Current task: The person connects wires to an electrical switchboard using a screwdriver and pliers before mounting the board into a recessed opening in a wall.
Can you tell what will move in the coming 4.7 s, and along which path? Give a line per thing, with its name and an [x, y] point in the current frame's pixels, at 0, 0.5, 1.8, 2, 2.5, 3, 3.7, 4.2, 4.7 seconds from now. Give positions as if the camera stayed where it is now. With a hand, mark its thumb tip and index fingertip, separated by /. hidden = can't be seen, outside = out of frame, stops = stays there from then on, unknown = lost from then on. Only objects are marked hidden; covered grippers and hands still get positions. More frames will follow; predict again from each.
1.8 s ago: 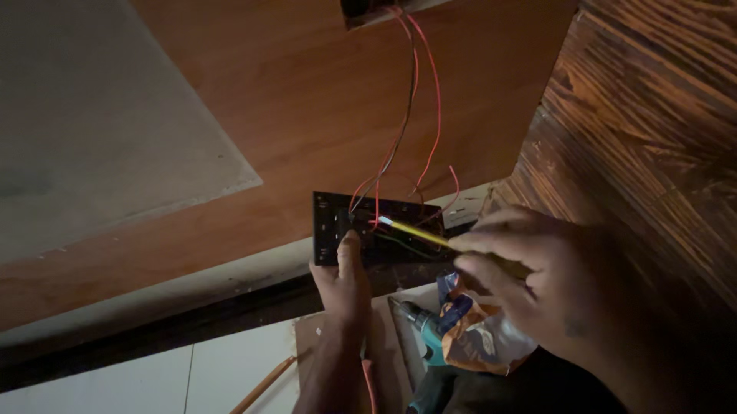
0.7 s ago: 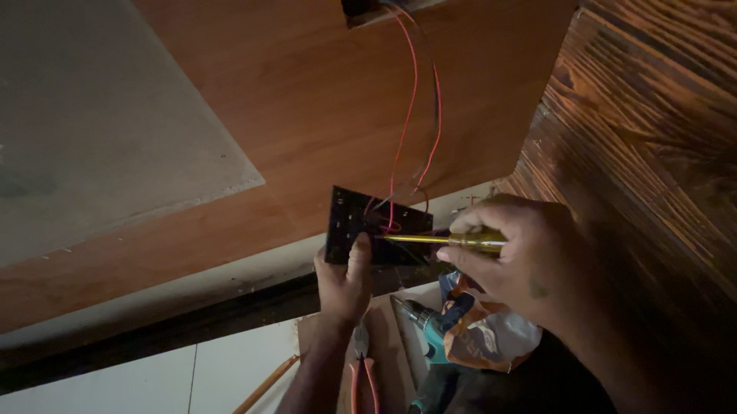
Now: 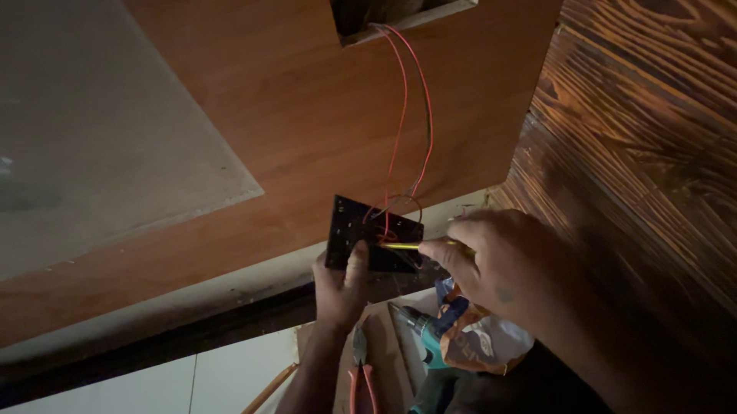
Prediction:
black electrical switchboard: [372, 237] [374, 233] [378, 231] [382, 230] [383, 236] [385, 243] [384, 237] [381, 236] [401, 302]
yellow screwdriver: [424, 247] [441, 252] [437, 266] [438, 266] [442, 270] [437, 272] [444, 268] [436, 259] [496, 172]
left hand: [362, 243]/[365, 259] [364, 245]/[368, 250] [370, 236]/[375, 228] [372, 238]/[377, 236] [375, 242]/[377, 239] [376, 247]/[378, 242] [379, 240]/[377, 241] [369, 238]/[372, 236] [343, 234]/[365, 234]
right hand: [429, 255]/[466, 258] [439, 271]/[450, 248] [435, 286]/[465, 269] [440, 271]/[454, 273] [442, 288]/[466, 262] [436, 266]/[450, 278] [445, 278]/[467, 283] [432, 258]/[442, 264] [472, 204]/[489, 197]

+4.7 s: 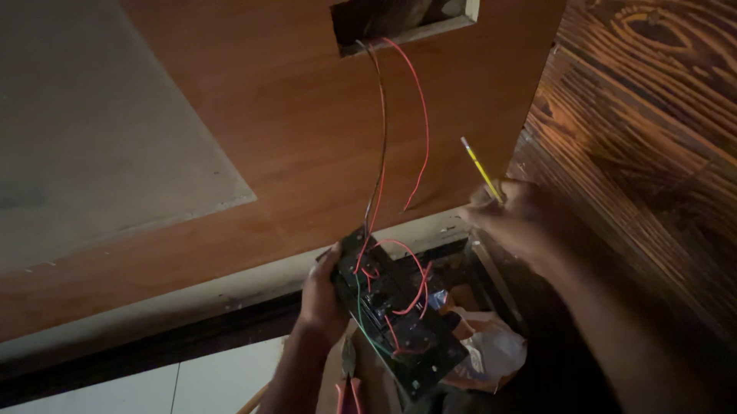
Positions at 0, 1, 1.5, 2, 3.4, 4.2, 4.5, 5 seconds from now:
black electrical switchboard: [394, 313] [395, 265] [388, 239] [397, 225] [439, 250] stops
yellow screwdriver: [491, 186] [487, 186] [445, 261] [419, 278] [370, 363] [374, 387] [375, 397] [375, 397]
orange-handled pliers: [349, 380] [349, 380] [349, 380] [349, 380] [349, 380] [346, 364] [376, 312] [397, 293]
long red wire: [425, 117] [439, 123] [414, 143] [389, 158] [370, 151] [373, 146] [372, 141] [390, 142]
left hand: [338, 243]/[360, 243] [337, 249]/[363, 243] [361, 227]/[374, 235] [385, 256]/[375, 226] [393, 276]/[399, 269] [395, 268]/[388, 269] [399, 249]/[401, 243] [392, 219]/[398, 224]
right hand: [467, 217]/[484, 210] [472, 196]/[471, 218] [434, 272]/[426, 284] [402, 293]/[405, 296] [346, 354]/[345, 347] [344, 357]/[347, 361] [409, 323]/[385, 315] [414, 328]/[393, 297]

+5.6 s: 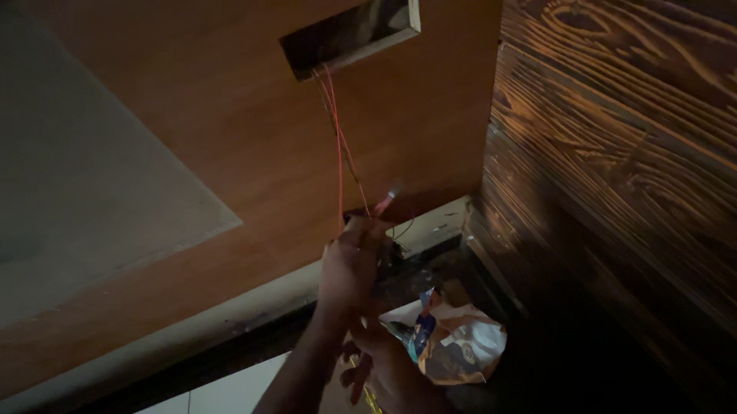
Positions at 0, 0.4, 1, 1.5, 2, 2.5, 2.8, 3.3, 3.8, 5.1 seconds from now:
orange-handled pliers: [366, 334] [378, 295] [389, 270] [388, 267] [386, 265] [386, 278] [391, 268] [398, 271] [402, 272] [401, 285]
long red wire: [340, 155] [324, 153] [329, 151] [328, 151] [327, 152] [327, 152] [330, 151] [329, 150] [332, 157] [329, 151]
left hand: [377, 229]/[382, 230] [357, 241]/[364, 241] [364, 233]/[364, 236] [362, 239]/[360, 239] [365, 237]/[362, 227] [352, 234]/[341, 216] [356, 236]/[360, 230] [372, 229]/[382, 219] [372, 240]/[371, 227] [363, 251]/[368, 254]
right hand: [356, 320]/[346, 312] [374, 316]/[375, 314] [385, 288]/[388, 277] [387, 281]/[392, 292] [380, 284]/[382, 295] [389, 290]/[376, 296] [391, 279]/[386, 263] [393, 285]/[385, 286] [400, 289]/[393, 284] [398, 298]/[397, 299]

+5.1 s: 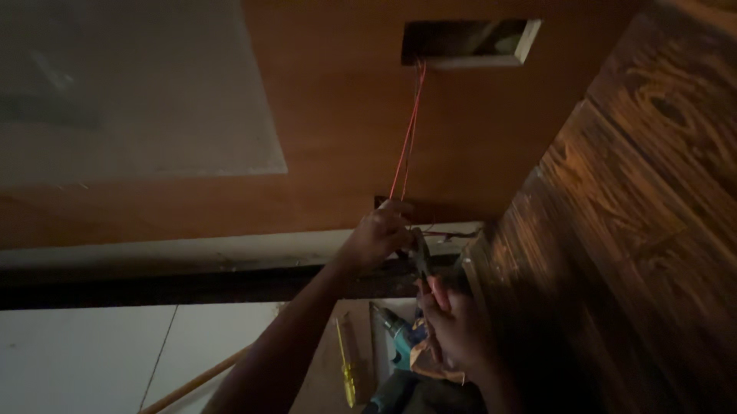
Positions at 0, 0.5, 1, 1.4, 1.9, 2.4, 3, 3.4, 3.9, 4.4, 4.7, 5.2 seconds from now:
orange-handled pliers: [428, 282] [434, 264] [441, 249] [438, 251] [436, 273] [450, 256] [452, 249] [453, 252] [456, 256] [450, 252] [450, 254] [461, 262]
long red wire: [409, 138] [418, 135] [422, 132] [422, 132] [419, 129] [434, 127] [428, 130] [429, 132] [437, 132] [426, 136] [422, 136] [418, 138]
left hand: [406, 240]/[407, 244] [414, 219]/[414, 218] [421, 215]/[416, 221] [422, 215]/[419, 215] [389, 197]/[392, 200] [421, 236]/[424, 224] [428, 218]/[427, 216] [432, 232]/[436, 225] [443, 238]/[444, 233] [424, 227]/[420, 231] [427, 233]/[420, 235] [432, 222]/[410, 229]
right hand: [424, 293]/[418, 293] [435, 282]/[427, 296] [440, 264]/[444, 273] [434, 260]/[429, 276] [425, 283]/[418, 290] [434, 282]/[429, 271] [442, 271]/[446, 302] [445, 267]/[443, 289] [446, 274]/[448, 286] [449, 268]/[457, 292] [450, 273]/[451, 289] [457, 271]/[437, 291]

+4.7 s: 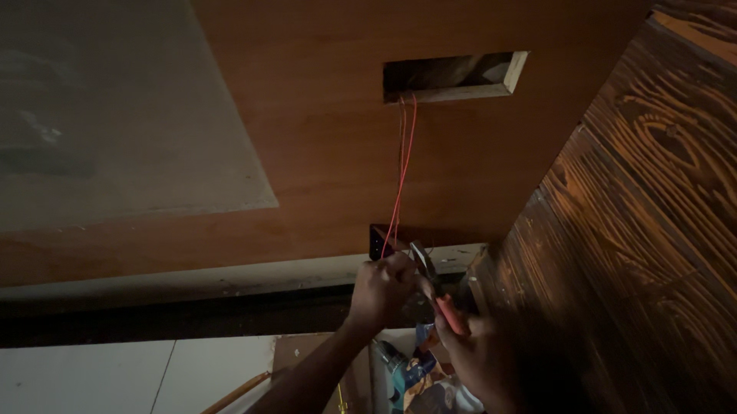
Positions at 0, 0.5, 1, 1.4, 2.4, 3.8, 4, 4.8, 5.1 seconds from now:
black electrical switchboard: [381, 241] [381, 241] [381, 241] [381, 241] [381, 241] [418, 266] [412, 281] [352, 340] [330, 339]
orange-handled pliers: [438, 296] [451, 300] [424, 333] [368, 370] [353, 363] [467, 302] [447, 296] [407, 314] [397, 312]
long red wire: [405, 173] [401, 175] [397, 172] [393, 174] [414, 169] [445, 160] stops
left hand: [413, 274]/[406, 277] [417, 263]/[395, 270] [398, 240]/[387, 268] [389, 244]/[380, 263] [413, 263]/[408, 259] [413, 277]/[415, 273] [402, 274]/[406, 275] [386, 298]/[391, 295] [385, 290]/[390, 297]
right hand: [437, 317]/[440, 332] [447, 310]/[428, 332] [422, 335]/[417, 348] [366, 380]/[371, 400] [340, 378]/[355, 390] [461, 324]/[458, 330] [445, 330]/[453, 324] [411, 346]/[416, 322] [396, 330]/[405, 323]

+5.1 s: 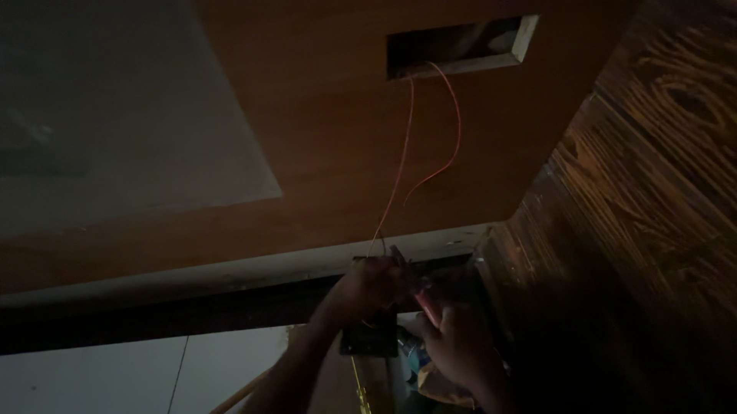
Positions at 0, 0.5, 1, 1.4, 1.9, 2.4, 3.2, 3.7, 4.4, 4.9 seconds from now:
black electrical switchboard: [371, 322] [363, 303] [352, 285] [354, 285] [358, 276] [365, 267] [376, 268] [384, 285] stops
orange-handled pliers: [420, 293] [394, 288] [383, 319] [366, 340] [359, 337] stops
long red wire: [458, 136] [458, 136] [458, 136] [458, 136] [458, 136] [461, 129] [431, 145] [432, 154] stops
left hand: [403, 272]/[408, 280] [381, 275]/[376, 272] [364, 254]/[354, 240] [347, 243]/[349, 241] [350, 238]/[351, 242] [354, 240]/[357, 246] [371, 225]/[374, 228] [378, 229]/[380, 235] [381, 233]/[388, 234] [395, 254]/[398, 256]
right hand: [417, 313]/[424, 306] [395, 302]/[411, 324] [376, 334]/[384, 333] [372, 335]/[383, 334] [426, 192]/[436, 208] [412, 191]/[417, 184] [385, 226]/[385, 221] [388, 240]/[387, 236] [391, 247]/[392, 238] [410, 267]/[414, 254]

